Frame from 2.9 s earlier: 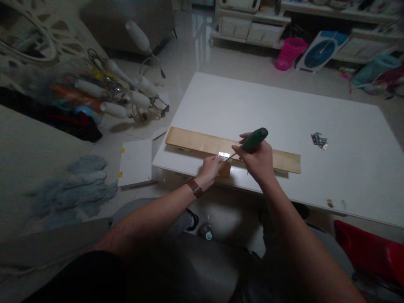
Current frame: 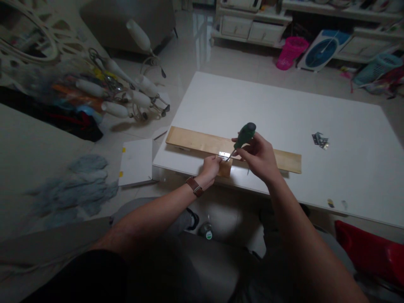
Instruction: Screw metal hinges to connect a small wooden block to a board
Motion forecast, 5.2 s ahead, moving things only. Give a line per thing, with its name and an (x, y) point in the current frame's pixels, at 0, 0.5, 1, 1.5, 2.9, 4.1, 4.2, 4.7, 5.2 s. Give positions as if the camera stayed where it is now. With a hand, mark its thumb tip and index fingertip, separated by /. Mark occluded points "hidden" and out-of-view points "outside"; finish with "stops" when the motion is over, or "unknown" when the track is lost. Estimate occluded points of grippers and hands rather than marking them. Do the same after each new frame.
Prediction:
green-handled screwdriver: (242, 140) (245, 143) (249, 147) (243, 143) (243, 139) (248, 146) (249, 147) (247, 142) (247, 147)

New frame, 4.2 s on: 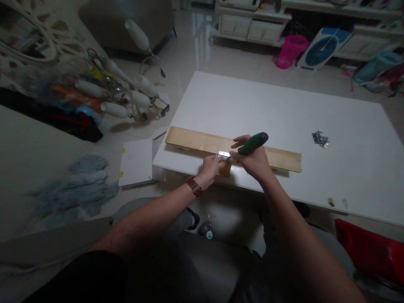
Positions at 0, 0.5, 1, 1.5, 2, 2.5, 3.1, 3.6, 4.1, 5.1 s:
green-handled screwdriver: (248, 146) (246, 141) (246, 147) (248, 147) (247, 145) (245, 144) stops
right hand: (231, 153)/(233, 142) (236, 154)/(236, 137) (231, 152)/(235, 139) (232, 150)/(239, 143) (233, 150)/(239, 141) (233, 150)/(238, 141) (234, 149)/(240, 139) (236, 149)/(238, 138) (238, 151)/(237, 136) (235, 149)/(241, 137)

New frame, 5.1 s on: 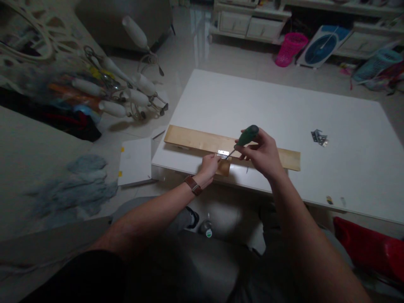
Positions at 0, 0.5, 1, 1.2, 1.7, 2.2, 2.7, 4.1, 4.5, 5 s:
green-handled screwdriver: (244, 140) (244, 138) (247, 146) (242, 141) (244, 143) (240, 145) (242, 145) (273, 144) (269, 157) (266, 159)
left hand: (222, 157)/(224, 159) (222, 157)/(223, 160) (223, 156)/(225, 158) (222, 157)/(223, 159) (220, 158)/(221, 160) (221, 158)/(223, 160) (222, 159)/(223, 160) (220, 158)/(221, 161) (221, 157)/(216, 156) (217, 158)/(211, 151)
right hand: (234, 147)/(240, 136) (234, 149)/(237, 136) (233, 151)/(236, 137) (233, 149)/(237, 140) (233, 149)/(236, 142) (232, 152)/(233, 145) (230, 148)/(239, 150) (257, 145)/(261, 144) (260, 157)/(266, 162) (258, 160)/(263, 163)

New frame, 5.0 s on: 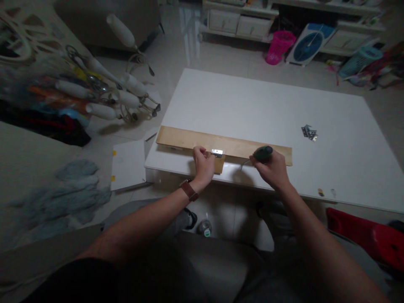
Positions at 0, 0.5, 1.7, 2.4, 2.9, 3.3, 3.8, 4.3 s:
green-handled screwdriver: (259, 156) (266, 151) (271, 151) (270, 138) (260, 130) (247, 133) (241, 135) (239, 136)
small dark screw: (241, 167) (241, 167) (235, 169) hidden hidden (213, 155) stops
left hand: (211, 157)/(204, 151) (231, 167)/(232, 163) (237, 170)/(238, 174) (213, 155)/(210, 152) unknown
right hand: (251, 157)/(256, 160) (254, 153)/(259, 156) (252, 151)/(261, 152) (250, 145)/(261, 134) (241, 134)/(250, 126) (231, 138)/(239, 128) (226, 142)/(231, 132) (226, 143)/(230, 133)

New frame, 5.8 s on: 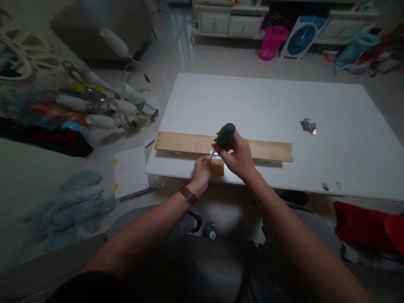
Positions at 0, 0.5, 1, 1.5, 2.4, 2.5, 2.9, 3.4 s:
right hand: (212, 146)/(216, 139) (217, 147)/(214, 135) (213, 147)/(218, 144) (215, 147)/(212, 137) (211, 148)/(213, 141) (212, 149)/(212, 140) (211, 150)/(213, 141) (214, 144)/(211, 133)

